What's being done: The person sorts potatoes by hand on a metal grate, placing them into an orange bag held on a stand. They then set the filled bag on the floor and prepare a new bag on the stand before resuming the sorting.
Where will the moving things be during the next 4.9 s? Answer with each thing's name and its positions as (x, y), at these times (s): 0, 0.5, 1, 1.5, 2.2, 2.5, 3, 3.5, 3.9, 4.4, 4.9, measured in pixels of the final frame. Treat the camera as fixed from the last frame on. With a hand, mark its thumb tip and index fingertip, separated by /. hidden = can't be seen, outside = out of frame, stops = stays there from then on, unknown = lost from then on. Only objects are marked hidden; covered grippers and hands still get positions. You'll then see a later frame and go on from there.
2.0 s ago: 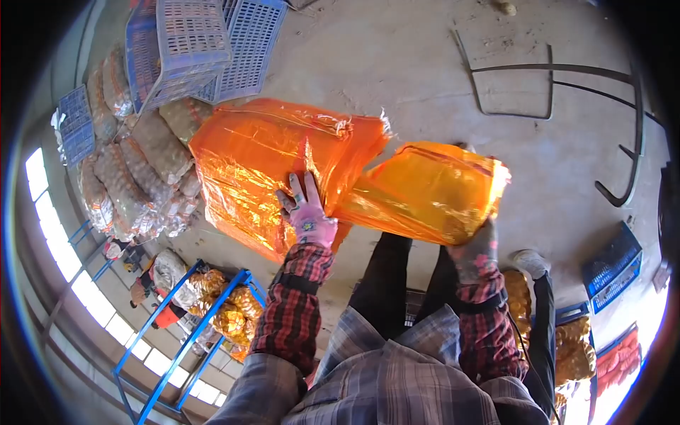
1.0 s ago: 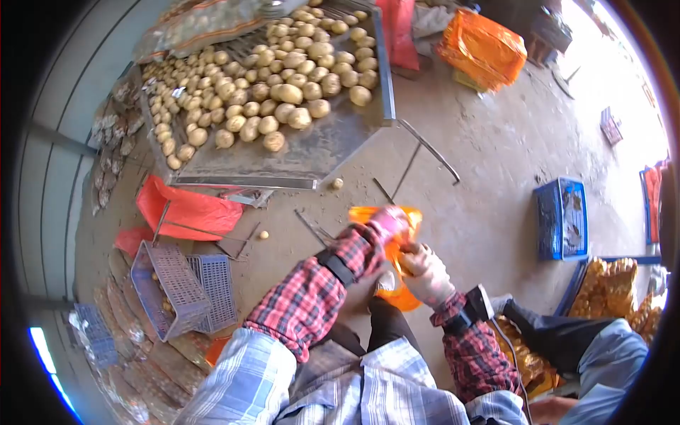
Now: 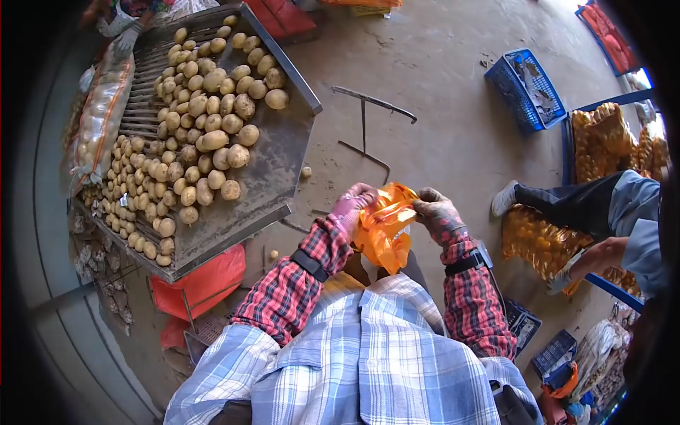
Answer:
orange plastic bag: (385, 225) (440, 217) (471, 230) (436, 185) (387, 159) (385, 155) (397, 144) (373, 152) (369, 151) (376, 152) (378, 147)
left hand: (372, 192)/(375, 192) (435, 256)/(425, 256) (435, 180)/(435, 173) (399, 142)/(400, 138) (375, 137)/(379, 131) (370, 134)/(377, 129) (359, 116)/(367, 109) (321, 108)/(322, 98) (329, 102)/(336, 98) stops
right hand: (415, 200)/(412, 196) (489, 168)/(485, 163) (487, 189)/(489, 182) (463, 164)/(465, 128) (390, 128)/(382, 114) (405, 129)/(391, 111) (426, 132)/(429, 129) (372, 118)/(372, 120) (376, 99)/(373, 105) (394, 137)/(395, 135) (414, 109)/(414, 115)

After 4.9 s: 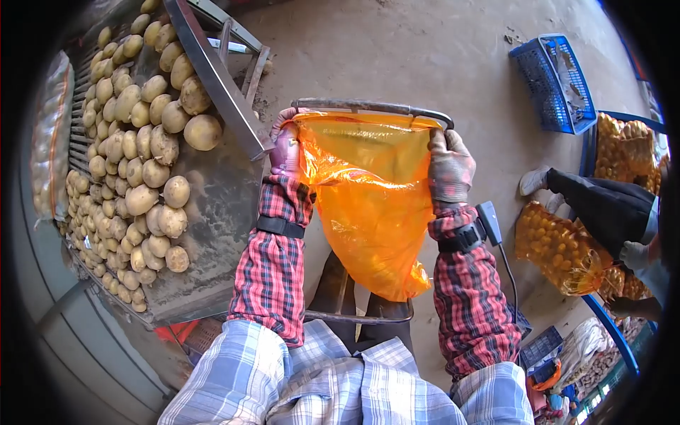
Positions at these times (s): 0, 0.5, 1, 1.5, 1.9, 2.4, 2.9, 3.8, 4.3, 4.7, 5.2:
orange plastic bag: (370, 197) (367, 207) (370, 213) (357, 221) (353, 234) (352, 222) (346, 222) (315, 214) (309, 229) stops
metal bag stand: (372, 108) (372, 108) (372, 108) (372, 108) (372, 108) (361, 142) (367, 180) (327, 209) (330, 222) (330, 238) (342, 166)
left hand: (295, 118)/(296, 111) (314, 172)/(307, 150) (316, 220)/(300, 201) (297, 285)/(296, 266) (287, 285)/(283, 274) (301, 270)/(305, 268) (292, 278)/(312, 272) (270, 282)/(277, 278) (276, 287)/(286, 288) (275, 296)/(290, 303) (328, 331)/(327, 303)
right hand: (434, 130)/(432, 140) (417, 193)/(418, 183) (438, 252)/(439, 252) (376, 312)/(355, 290) (406, 297)/(402, 292) (401, 294)/(397, 287) (401, 253)/(380, 257) (333, 123)/(342, 110) (353, 291)/(335, 288) (362, 306)/(341, 285) (363, 308)/(342, 294)

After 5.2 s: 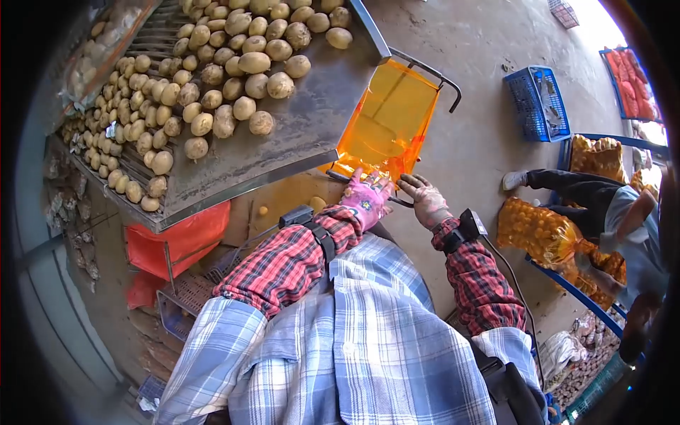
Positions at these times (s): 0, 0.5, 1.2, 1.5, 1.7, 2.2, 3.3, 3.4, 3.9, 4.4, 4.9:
orange plastic bag: (389, 122) (400, 109) stops
batch of yellow potatoes: (257, 58) (257, 58) (246, 65) (257, 70) (267, 65) (292, 95) (313, 97) (320, 78) (317, 57) stops
left hand: (388, 210)/(391, 183) (380, 198)/(382, 185) (163, 92)/(151, 74) (191, 30)/(183, 18) (213, 18)/(208, 14) (259, 62)/(253, 43) (270, 114)/(250, 90) (294, 111)/(275, 82) (149, 150)/(134, 140) (119, 123)/(113, 127) (121, 128)/(125, 122)
right hand: (414, 196)/(399, 182) (415, 185)/(395, 175) (288, 5)/outside (270, 7)/outside (267, 6)/outside (300, 57)/(315, 44) (287, 144)/(273, 133) (302, 134)/(293, 122) (258, 145)/(237, 123) (224, 165)/(212, 141) (189, 143)/(176, 120)

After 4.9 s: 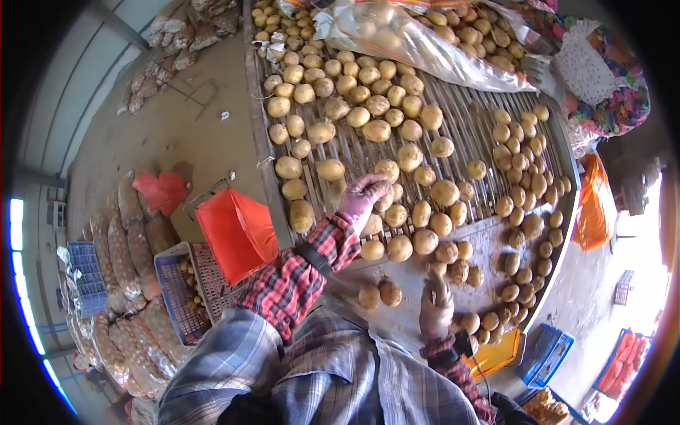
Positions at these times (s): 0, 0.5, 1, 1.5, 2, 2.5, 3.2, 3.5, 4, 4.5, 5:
clear potato sack: (436, 37) (436, 37) (436, 37) (436, 37) (436, 37) (436, 37) (436, 37) (433, 82) (501, 121) (598, 140) (598, 140)
blemished potato: (437, 270) (455, 280) (456, 331) hidden hidden hidden hidden hidden hidden hidden hidden
left hand: (384, 186)/(388, 181) (450, 281)/(455, 277) (453, 337)/(462, 337) (320, 322)/(325, 301) (332, 202)/(335, 184) (351, 104)/(338, 82) (346, 202)/(345, 179) (441, 180)/(453, 163) (445, 167)/(452, 163) (490, 117)/(492, 104) (504, 166)/(501, 141)
right hand: (422, 293)/(435, 270) (438, 287)/(461, 260) (446, 327)/(479, 300) (457, 304)/(468, 288) (483, 289)/(470, 266) (481, 249)/(483, 245) (519, 262)/(536, 250) (537, 281)/(553, 280) stops

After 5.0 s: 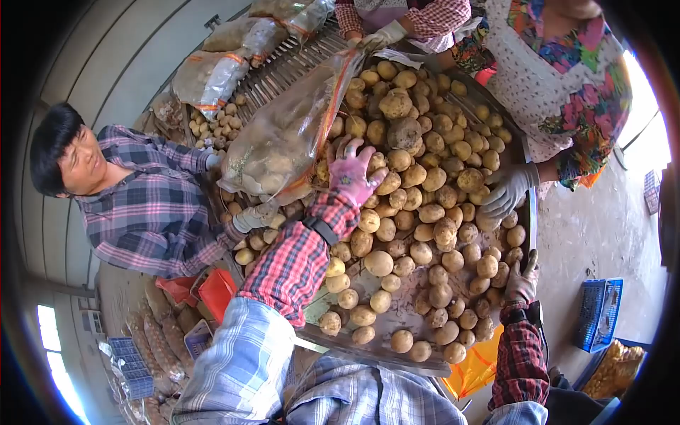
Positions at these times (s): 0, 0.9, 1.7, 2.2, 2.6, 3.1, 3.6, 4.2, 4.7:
flat brown dirt clod: hidden (364, 179) (372, 178) (360, 169) (271, 264) (218, 367) hidden hidden hidden
left hand: (380, 172)/(369, 151) (340, 154)/(339, 153) (363, 176)/(357, 161) (354, 168)/(342, 150) (249, 273)/(258, 260) (222, 387)/(221, 382) (211, 323)/(204, 312) (289, 280)/(284, 264) (286, 276)/(297, 283)
right hand: (516, 263)/(536, 248) (517, 262)/(537, 251) (517, 263)/(536, 251) (518, 262)/(537, 249) (511, 260)/(526, 250) (462, 300)/(479, 285) (336, 326)/(339, 303) (376, 283)/(385, 263) (418, 321)/(454, 300)

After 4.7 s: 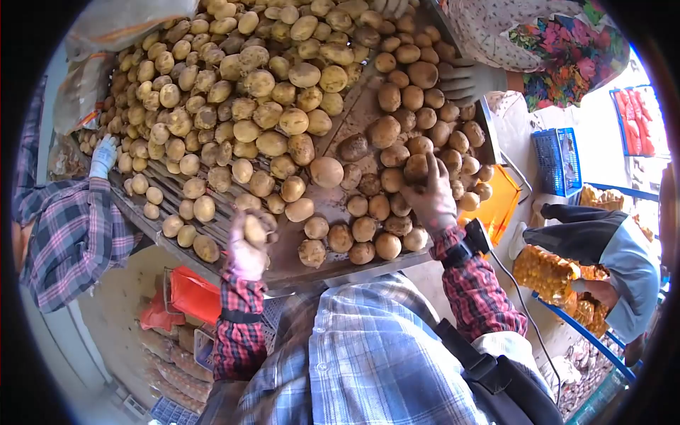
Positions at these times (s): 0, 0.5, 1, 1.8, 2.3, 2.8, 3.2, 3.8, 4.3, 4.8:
handful of dirty potatoes: (258, 228) (334, 232) (294, 214) (314, 215) (255, 335) hidden hidden hidden hidden hidden
dirty brown potato: hidden hidden hidden (384, 175) (260, 319) hidden hidden hidden hidden hidden
handful of blemished potatoes: hidden hidden hidden hidden hidden hidden hidden hidden (268, 119) (285, 129)
left hand: (239, 213)/(254, 214) (330, 206)/(354, 202) (261, 205)/(308, 184) (265, 202)/(324, 189) (233, 343)/(250, 316) (265, 394)/(271, 383) (212, 327)/(219, 311) (270, 170)/(275, 163) (243, 105)/(266, 100) (266, 115)/(280, 101)
right hand: (406, 190)/(433, 153) (362, 187)/(368, 140) (341, 217)/(357, 176) (386, 184)/(386, 158) (271, 324)/(249, 306) (245, 380)/(234, 362) (279, 228)/(276, 218) (311, 32)/(318, 12) (296, 71)/(299, 35) (313, 57)/(318, 43)

